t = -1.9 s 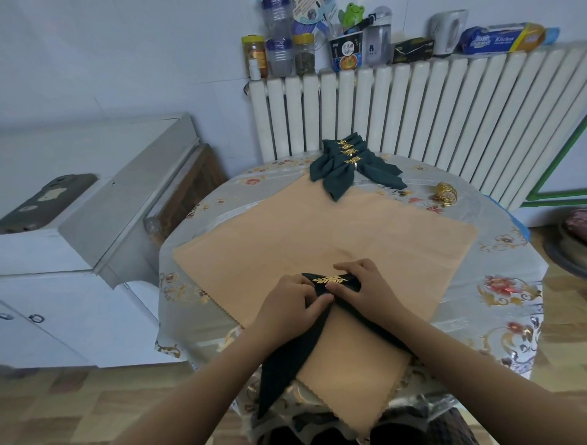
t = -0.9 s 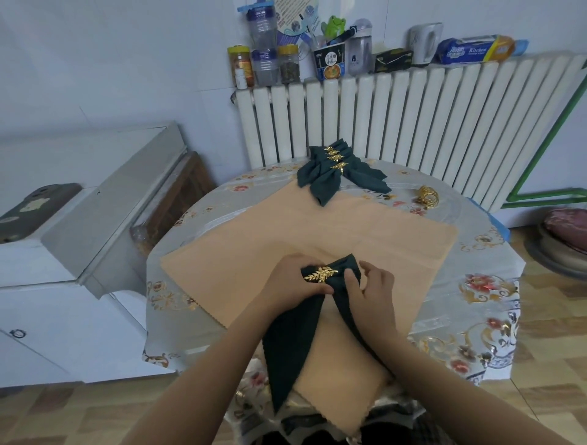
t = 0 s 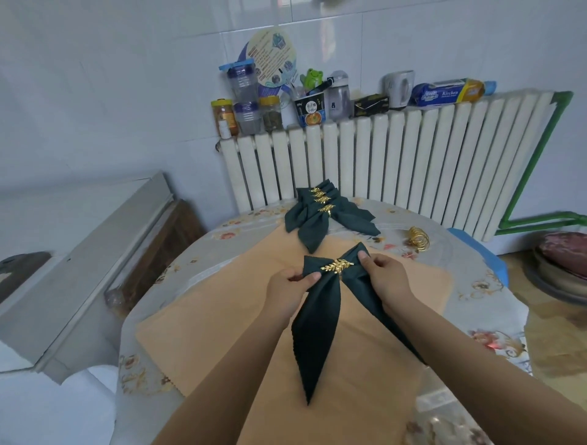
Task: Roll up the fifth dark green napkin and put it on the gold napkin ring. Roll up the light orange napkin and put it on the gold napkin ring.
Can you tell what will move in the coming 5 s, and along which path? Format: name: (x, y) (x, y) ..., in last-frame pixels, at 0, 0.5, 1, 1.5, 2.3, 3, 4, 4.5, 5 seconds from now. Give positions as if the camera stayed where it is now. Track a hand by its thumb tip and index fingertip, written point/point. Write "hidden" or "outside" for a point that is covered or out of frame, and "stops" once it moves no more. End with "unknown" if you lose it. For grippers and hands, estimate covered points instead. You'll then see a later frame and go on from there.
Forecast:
dark green napkin with gold leaf ring: (335, 277) (337, 223) (331, 220) stops
light orange napkin: (316, 307) (316, 307) (316, 307) (316, 307) (316, 307) (310, 323) (318, 368) (315, 356) (301, 363)
left hand: (316, 270)/(316, 271) (318, 214)/(313, 214) (314, 212)/(309, 213) (311, 213)/(307, 213) (306, 261)/(304, 251) (304, 416)/(296, 373) (294, 371)/(282, 373) (277, 304)/(273, 298) (282, 308)/(278, 307)
right hand: (359, 249)/(355, 265) (359, 203)/(356, 214) (350, 203)/(350, 206) (351, 205)/(354, 203) (330, 266)/(324, 251) (344, 418)/(341, 387) (348, 353)/(356, 361) (322, 295)/(319, 282) (294, 287)/(303, 290)

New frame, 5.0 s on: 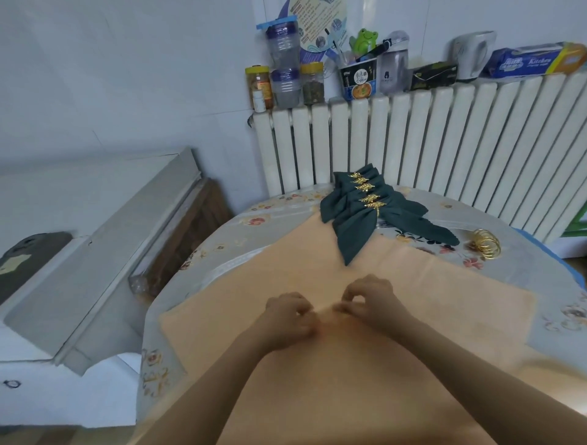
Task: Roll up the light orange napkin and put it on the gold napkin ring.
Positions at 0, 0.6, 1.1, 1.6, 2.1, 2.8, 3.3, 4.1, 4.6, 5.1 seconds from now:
light orange napkin: (335, 381) (332, 354) (333, 354) (345, 369) (342, 376) (346, 378) (338, 368) (339, 369) (341, 376) (342, 374)
left hand: (318, 317)/(312, 315) (304, 264)/(297, 261) (303, 269)/(304, 269) (321, 288)/(319, 282) (297, 307)/(300, 292) (305, 301)/(304, 291) (323, 284)/(320, 278) (330, 264)/(329, 257) (327, 289)/(332, 291) (344, 289)/(335, 277)
right hand: (333, 294)/(341, 298) (351, 263)/(358, 263) (352, 279)/(359, 276) (387, 316)/(392, 307) (405, 311)/(400, 295) (412, 320)/(410, 311) (377, 286)/(379, 281) (349, 266)/(349, 266) (364, 286)/(354, 292) (340, 289)/(348, 274)

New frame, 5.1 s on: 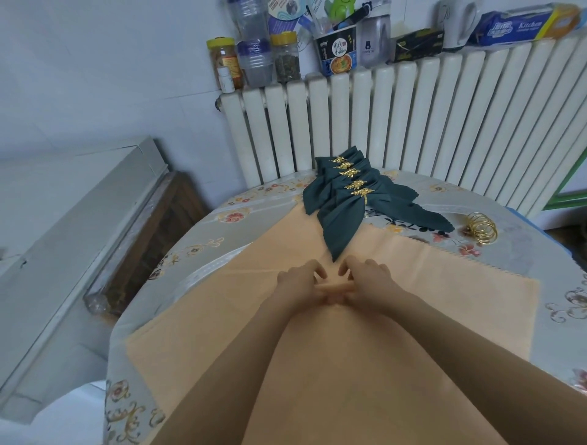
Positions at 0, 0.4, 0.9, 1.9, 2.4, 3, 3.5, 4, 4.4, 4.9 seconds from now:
light orange napkin: (338, 372) (341, 391) (345, 396) (353, 413) (358, 406) (365, 438) (368, 432) outside outside outside
left hand: (336, 294)/(325, 280) (315, 315)/(325, 317) (335, 321)/(331, 316) (334, 360)/(326, 356) (331, 354)/(327, 338) (341, 400)/(321, 407) (343, 414)/(331, 368) outside outside/(348, 401) outside/(311, 397)
right hand: (331, 293)/(339, 275) (354, 308)/(351, 316) (345, 320)/(348, 313) (367, 347)/(374, 346) (374, 347)/(374, 334) (385, 398)/(402, 406) (381, 396)/(375, 354) (407, 429)/(404, 410) outside outside/(393, 441)

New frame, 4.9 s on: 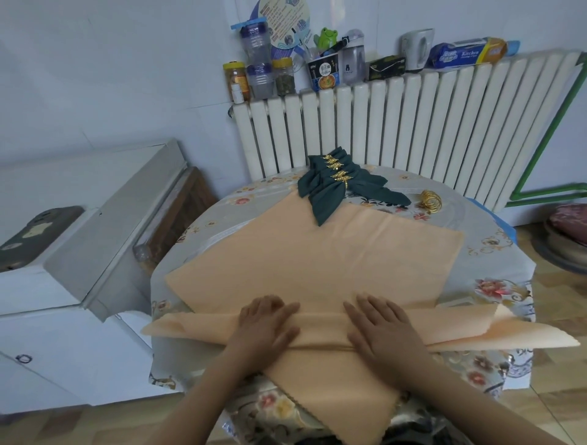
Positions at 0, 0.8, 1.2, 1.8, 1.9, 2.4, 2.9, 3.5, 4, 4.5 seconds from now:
light orange napkin: (326, 330) (322, 318) (312, 319) (302, 317) (303, 319) (324, 333) (352, 331) (370, 329) (365, 327) (358, 341)
left hand: (299, 329)/(299, 302) (291, 313)/(292, 294) (297, 310)/(291, 301) (281, 317)/(272, 314) (283, 316)/(277, 317) (278, 323)/(304, 321) (318, 331)/(318, 296) (324, 328)/(330, 306) (324, 329)/(331, 307) (326, 309)/(323, 313)
right hand: (351, 325)/(355, 331) (345, 305)/(343, 276) (337, 330)/(319, 318) (293, 319)/(291, 303) (295, 320)/(292, 303) (300, 333)/(316, 339) (333, 326)/(335, 317) (359, 308)/(367, 295) (349, 304)/(354, 294) (343, 316)/(335, 317)

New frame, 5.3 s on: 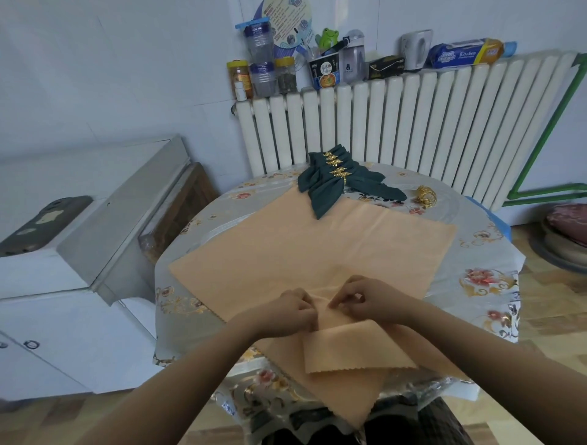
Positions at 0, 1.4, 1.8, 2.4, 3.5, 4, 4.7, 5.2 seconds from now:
light orange napkin: (344, 332) hidden (324, 321) (326, 311) (332, 296) (333, 294) (332, 289) (337, 287)

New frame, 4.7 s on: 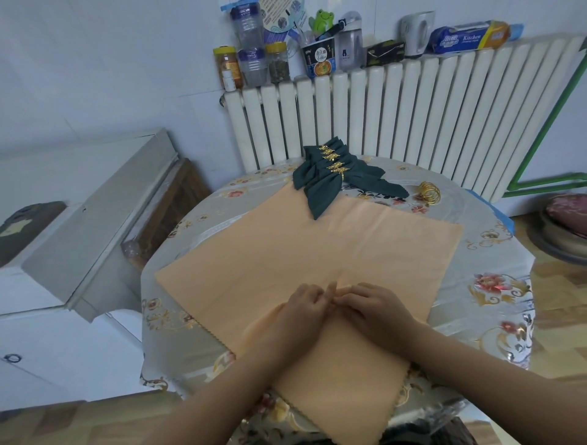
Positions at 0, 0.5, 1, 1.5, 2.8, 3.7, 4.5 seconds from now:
light orange napkin: (332, 300) (338, 298) (355, 228) (368, 210) (340, 228) (336, 247) (340, 257)
gold leaf napkin ring: (428, 195) (428, 195) (428, 195) (427, 193) (423, 231) (391, 252) (380, 259)
left hand: (330, 313)/(332, 290) (331, 296)/(338, 281) (343, 229)/(346, 216) (357, 207)/(358, 202) (300, 240)/(303, 222) (306, 246)/(310, 229) (312, 262)/(318, 243)
right hand: (338, 302)/(334, 300) (341, 297)/(341, 295) (402, 209)/(412, 196) (420, 195)/(441, 192) (404, 241)/(410, 217) (378, 272)/(378, 251) (368, 271)/(375, 253)

